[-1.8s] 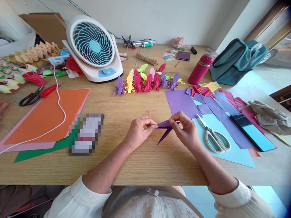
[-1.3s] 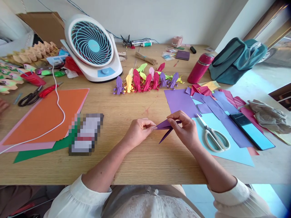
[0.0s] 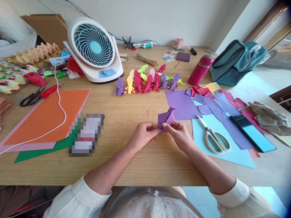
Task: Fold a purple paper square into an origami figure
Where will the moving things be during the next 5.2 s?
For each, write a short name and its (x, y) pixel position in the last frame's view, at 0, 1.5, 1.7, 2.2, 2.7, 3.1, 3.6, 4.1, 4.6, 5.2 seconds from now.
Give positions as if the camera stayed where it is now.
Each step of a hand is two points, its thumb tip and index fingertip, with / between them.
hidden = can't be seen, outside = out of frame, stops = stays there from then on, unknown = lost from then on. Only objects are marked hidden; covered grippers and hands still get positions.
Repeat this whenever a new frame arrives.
folded purple origami paper: (166, 119) (158, 136) (158, 136) (159, 136) (159, 136) (161, 138) (159, 138) (159, 139) (160, 139) hidden
left hand: (164, 130)/(160, 134) (154, 138)/(162, 132) (153, 142)/(161, 132) (155, 150)/(161, 133) (155, 149)/(162, 133) (164, 146)/(168, 130) (172, 122)/(173, 109) (169, 120)/(170, 107) (167, 116)/(165, 104) (170, 125)/(167, 112)
right hand: (163, 124)/(163, 129) (167, 147)/(155, 143) (166, 151)/(155, 144) (170, 160)/(160, 145) (164, 165)/(156, 149) (162, 165)/(156, 150) (161, 166)/(156, 149) (161, 165)/(156, 149) (161, 165)/(156, 148) (160, 168)/(155, 150)

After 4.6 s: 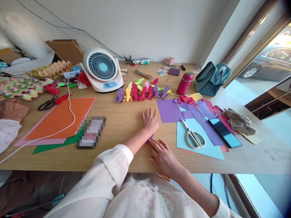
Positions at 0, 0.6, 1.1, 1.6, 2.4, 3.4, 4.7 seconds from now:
folded purple origami paper: (151, 137) hidden hidden hidden hidden (147, 129) (142, 122)
left hand: (157, 119)/(156, 110) (159, 127)/(157, 116) (161, 125)/(157, 113) (164, 133)/(160, 119) (164, 136)/(163, 121) (139, 116)/(141, 113) (142, 117)/(136, 122)
right hand: (150, 157)/(146, 145) (149, 160)/(145, 146) (164, 147)/(157, 139) (167, 141)/(161, 136) (163, 149)/(161, 136) (153, 124)/(153, 124) (147, 120)/(147, 120)

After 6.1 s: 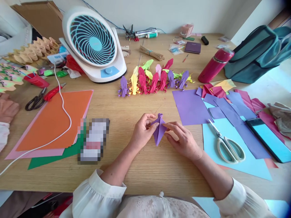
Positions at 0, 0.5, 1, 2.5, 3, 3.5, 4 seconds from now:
folded purple origami paper: (159, 129) (161, 128) (161, 128) (160, 136) (162, 135) (162, 133) (162, 131)
left hand: (160, 123)/(156, 120) (155, 127)/(161, 122) (158, 128)/(161, 122) (162, 142)/(163, 130) (162, 141)/(161, 137) (162, 141)/(163, 136) (160, 144)/(164, 133)
right hand: (168, 134)/(163, 126) (170, 132)/(165, 124) (169, 132)/(165, 125) (168, 133)/(166, 136) (167, 130)/(166, 131) (166, 129)/(164, 122) (166, 129)/(164, 123)

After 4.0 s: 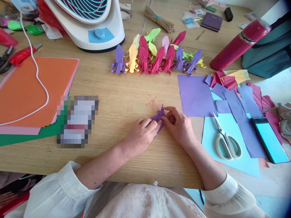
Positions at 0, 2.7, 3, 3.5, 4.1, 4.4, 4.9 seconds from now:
folded purple origami paper: (159, 119) (160, 117) (159, 120) (159, 119) (159, 118) (160, 116) (162, 112)
left hand: (155, 133)/(161, 121) (154, 133)/(162, 124) (156, 133)/(161, 125) (154, 133)/(161, 121) (153, 133)/(161, 123) (154, 133)/(162, 122) (162, 130)/(166, 120)
right hand: (164, 117)/(163, 110) (174, 127)/(164, 118) (171, 123)/(160, 117) (170, 123)/(160, 116) (172, 129)/(161, 123) (172, 129)/(162, 124) (173, 128)/(163, 126)

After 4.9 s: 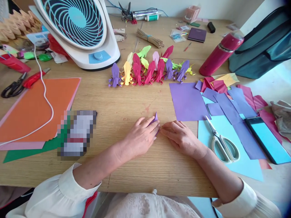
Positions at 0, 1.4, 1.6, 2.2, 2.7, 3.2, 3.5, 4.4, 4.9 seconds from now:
folded purple origami paper: (156, 119) (153, 131) (152, 131) (153, 131) (152, 130) (153, 130) stops
left hand: (157, 136)/(161, 127) (156, 130)/(157, 126) (156, 126)/(156, 127) (157, 126)/(156, 125) (154, 122)/(158, 123) (149, 130)/(154, 128) (149, 131)/(153, 131) (151, 126)/(150, 126) (144, 132)/(154, 128)
right hand: (168, 134)/(158, 132) (166, 135)/(156, 132) (166, 135)/(156, 132) (167, 135)/(156, 132) (166, 135)/(157, 132) (166, 136)/(156, 134) (162, 137)/(155, 135) stops

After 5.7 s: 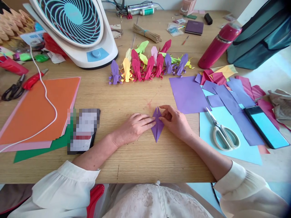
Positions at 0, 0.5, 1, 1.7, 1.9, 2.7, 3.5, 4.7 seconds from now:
left hand: (147, 127)/(158, 123) (146, 127)/(157, 123) (146, 128)/(156, 123) (145, 128)/(154, 121) (147, 128)/(154, 123) (150, 133)/(156, 123) (149, 131)/(154, 124) (122, 116)/(106, 99)
right hand: (162, 118)/(160, 110) (162, 116)/(159, 118) (160, 119)/(154, 119) (161, 120)/(152, 117) (161, 120)/(152, 117) (161, 120)/(152, 118) (157, 121)/(154, 118) (156, 121)/(154, 118)

